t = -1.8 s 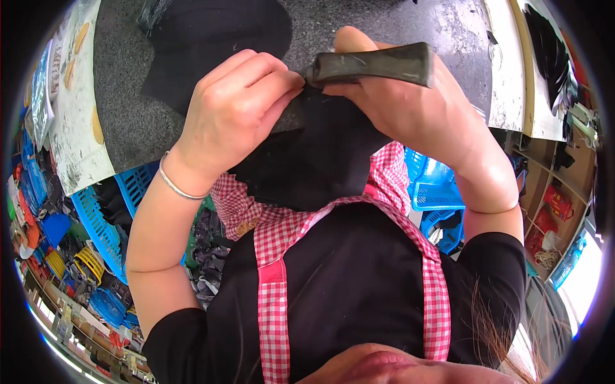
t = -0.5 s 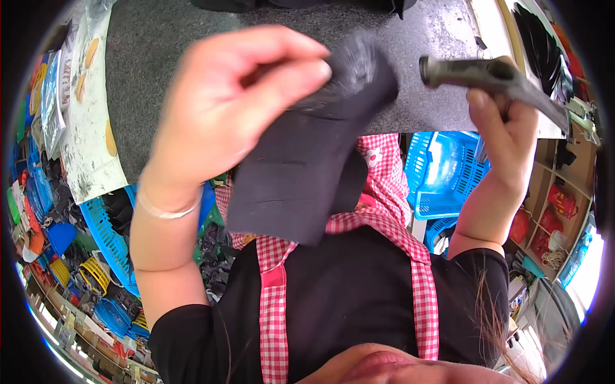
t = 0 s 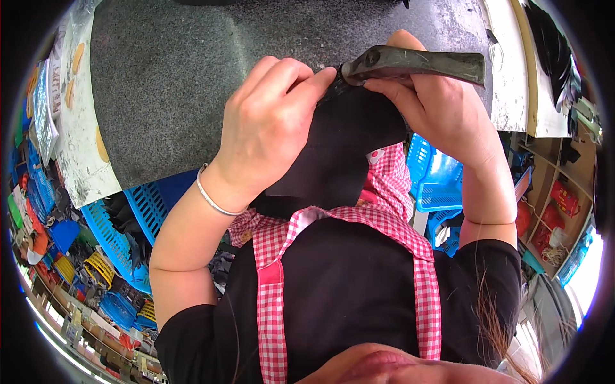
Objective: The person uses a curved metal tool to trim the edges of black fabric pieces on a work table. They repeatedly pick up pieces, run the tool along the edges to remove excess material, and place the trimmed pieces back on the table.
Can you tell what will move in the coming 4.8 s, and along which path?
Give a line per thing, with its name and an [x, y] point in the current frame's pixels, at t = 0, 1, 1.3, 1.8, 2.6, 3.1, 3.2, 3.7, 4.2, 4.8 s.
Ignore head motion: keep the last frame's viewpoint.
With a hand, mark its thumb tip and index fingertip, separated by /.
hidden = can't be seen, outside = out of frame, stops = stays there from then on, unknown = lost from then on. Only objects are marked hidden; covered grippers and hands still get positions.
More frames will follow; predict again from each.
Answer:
metal hammer: [413, 64] [349, 64] [314, 71] [354, 133] [551, 89] outside [378, 0] [392, 58] [386, 34] [365, 39]
black fabric piece: [336, 142] [312, 151] [303, 159] [356, 207] [349, 201] stops
black fabric piece: hidden hidden hidden hidden [434, 40] [329, 130] [328, 127] [325, 141] [323, 138] [305, 146]
black fabric piece: hidden hidden hidden hidden hidden [341, 26] [351, 18] [358, 9] stops
left hand: [313, 94]/[330, 71] [252, 117]/[253, 107] [248, 130]/[247, 120] [288, 208]/[318, 197] [351, 65]/[375, 59] [299, 157]/[305, 146] [302, 160]/[310, 139] [304, 96]/[303, 50] [296, 82]/[307, 66] [265, 102]/[269, 94]
right hand: [372, 82]/[383, 67] [310, 102]/[325, 83] [279, 113]/[291, 91] [327, 157]/[330, 128] [524, 83]/[523, 71] outside outside [347, 77]/[353, 54] [343, 64]/[359, 42] [318, 68]/[332, 49]

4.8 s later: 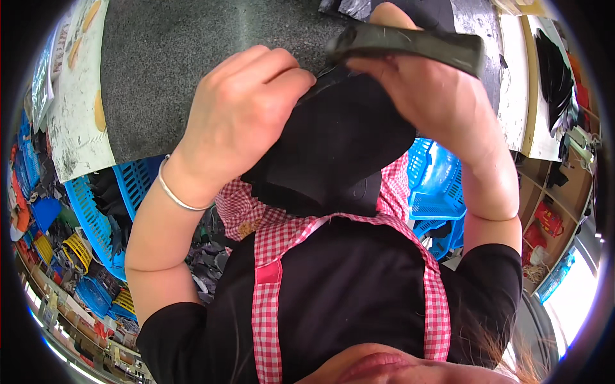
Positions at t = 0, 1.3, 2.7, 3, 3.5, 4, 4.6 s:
metal hammer: [407, 45] [423, 136] [420, 62] [430, 52] [425, 38] [401, 51] [362, 63]
black fabric piece: [336, 136] [362, 208] [362, 208] [362, 208] [362, 208] [362, 208] hidden
black fabric piece: [404, 12] [404, 12] [351, 137] [356, 132] [354, 132] [341, 140] [326, 156]
left hand: [295, 86]/[302, 78] [290, 183]/[314, 146] [332, 90]/[330, 44] [333, 82]/[340, 50] [328, 75]/[342, 60] [310, 79]/[319, 69] [260, 97]/[267, 89]
right hand: [357, 63]/[374, 47] [386, 163]/[395, 142] [378, 76]/[389, 60] [389, 67]/[396, 54] [382, 56]/[392, 40] [362, 64]/[381, 45] [315, 88]/[330, 61]

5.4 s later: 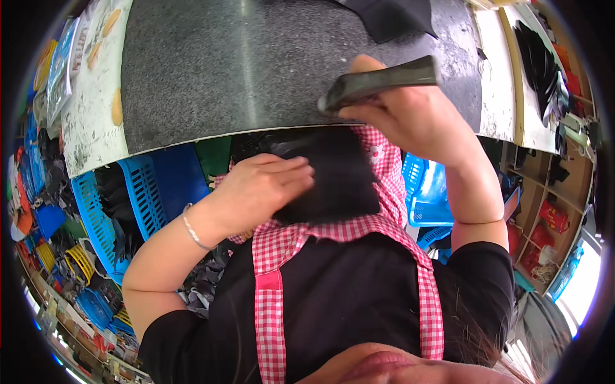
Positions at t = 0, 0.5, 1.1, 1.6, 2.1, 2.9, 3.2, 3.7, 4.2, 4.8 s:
metal hammer: [380, 81] [491, 47] [396, 0] [387, 54] [374, 31] [359, 31] [353, 44] [320, 58] [326, 94] [450, 13]
black fabric piece: [327, 175] [336, 158] [336, 158] hidden hidden hidden hidden hidden hidden hidden
black fabric piece: [394, 16] [416, 16] outside [338, 117] [338, 121] [326, 125] [321, 135] [315, 141] [342, 182] [327, 168]
black fabric piece: hidden hidden [387, 14] [396, 8] [396, 8] [396, 8] [396, 8] [396, 8] [396, 8] [397, 21]
left hand: [278, 188]/[312, 178] [403, 22]/[399, 5] outside [319, 151]/[318, 126] [310, 79]/[303, 45] [288, 79]/[296, 69] [272, 92]/[278, 82] [249, 119]/[253, 100] [291, 188]/[319, 176] outside
right hand: [347, 110]/[354, 93] [450, 49]/[458, 42] [405, 3]/[419, 9] [354, 69]/[364, 54] [342, 58]/[348, 38] [326, 53]/[334, 32] [317, 68]/[331, 52] [285, 91]/[300, 69] [303, 122]/[305, 99] [425, 24]/[430, 19]

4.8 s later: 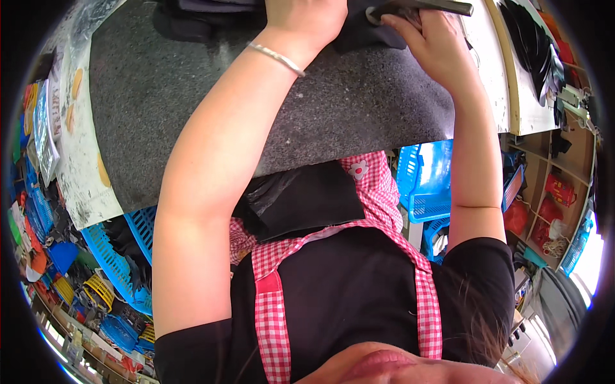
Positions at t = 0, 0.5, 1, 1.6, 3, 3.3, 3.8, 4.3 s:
metal hammer: [421, 6] [394, 86] [387, 83] [345, 121] [450, 105] [396, 141] [351, 74] outside
black fabric piece: [360, 27] [326, 176] [325, 178] [311, 193] [329, 191] [305, 199] [286, 200] [286, 200]
left hand: outside [296, 123]/[300, 97] [297, 131]/[307, 109] [264, 147]/[269, 137] [286, 191]/[334, 175] [263, 223]/[296, 201] outside outside
right hand: [393, 24]/[399, 16] [355, 109]/[361, 90] [344, 107]/[353, 88] [313, 128]/[332, 112] [332, 132]/[341, 112] [351, 167]/[362, 149] [317, 93]/[328, 74] outside

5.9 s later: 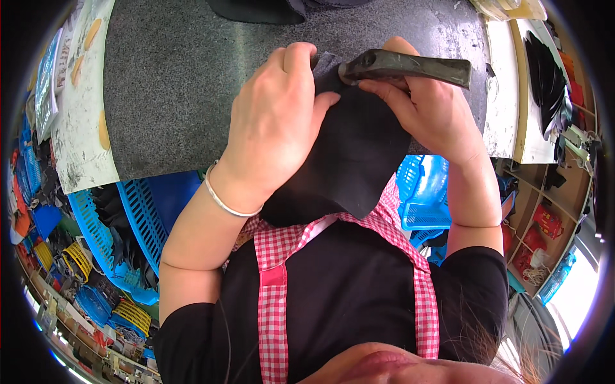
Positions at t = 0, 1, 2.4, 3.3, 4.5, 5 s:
metal hammer: [406, 66] [388, 27] [314, 95] outside [393, 73] [389, 55]
stack of black fabric pieces: [259, 9] [259, 9] [259, 9] outside [258, 14] [258, 14]
black fabric piece: [346, 146] [341, 144] [345, 191] [322, 186] hidden hidden
left hand: [325, 98]/[312, 53] [303, 86]/[311, 74] [307, 199]/[335, 182] unknown
right hand: [366, 81]/[376, 67] [354, 58]/[364, 36] [296, 131]/[298, 111] outside [350, 93]/[365, 75] [349, 75]/[355, 57]

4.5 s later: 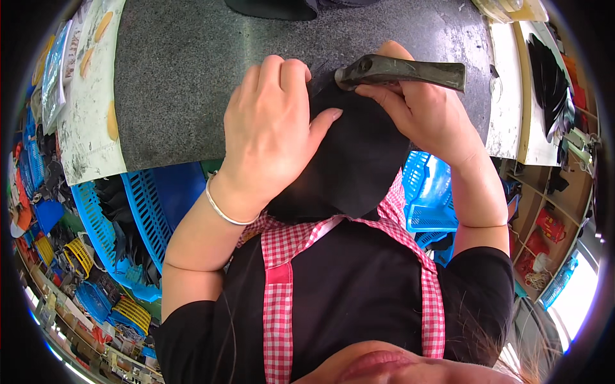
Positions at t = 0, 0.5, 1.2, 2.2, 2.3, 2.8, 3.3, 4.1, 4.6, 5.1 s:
metal hammer: [402, 70] [398, 53] [379, 28] [310, 54] [295, 52] [388, 117] [534, 107] [422, 82] [421, 66] [418, 43]
black fabric piece: [346, 149] [337, 141] [333, 140] [317, 160] [326, 170] [329, 195] [343, 180] hidden hidden hidden
black fabric piece: hidden hidden hidden hidden hidden hidden [390, 32] [349, 144] [346, 143] [342, 139]
left hand: [320, 107]/[303, 62] [312, 82]/[311, 60] [302, 86]/[310, 72] [272, 158]/[274, 135] [300, 181]/[317, 156] [290, 205]/[308, 182] [366, 84]/[396, 66] [328, 113]/[329, 66] [337, 76]/[352, 60] [329, 78]/[342, 67]
right hand: [360, 89]/[374, 72] [359, 71]/[365, 55] [347, 57]/[362, 33] [284, 95]/[296, 76] [282, 93]/[291, 74] [354, 145]/[365, 125] [486, 97]/[504, 79] [383, 90]/[390, 77] [387, 77]/[393, 65] [381, 65]/[394, 48]

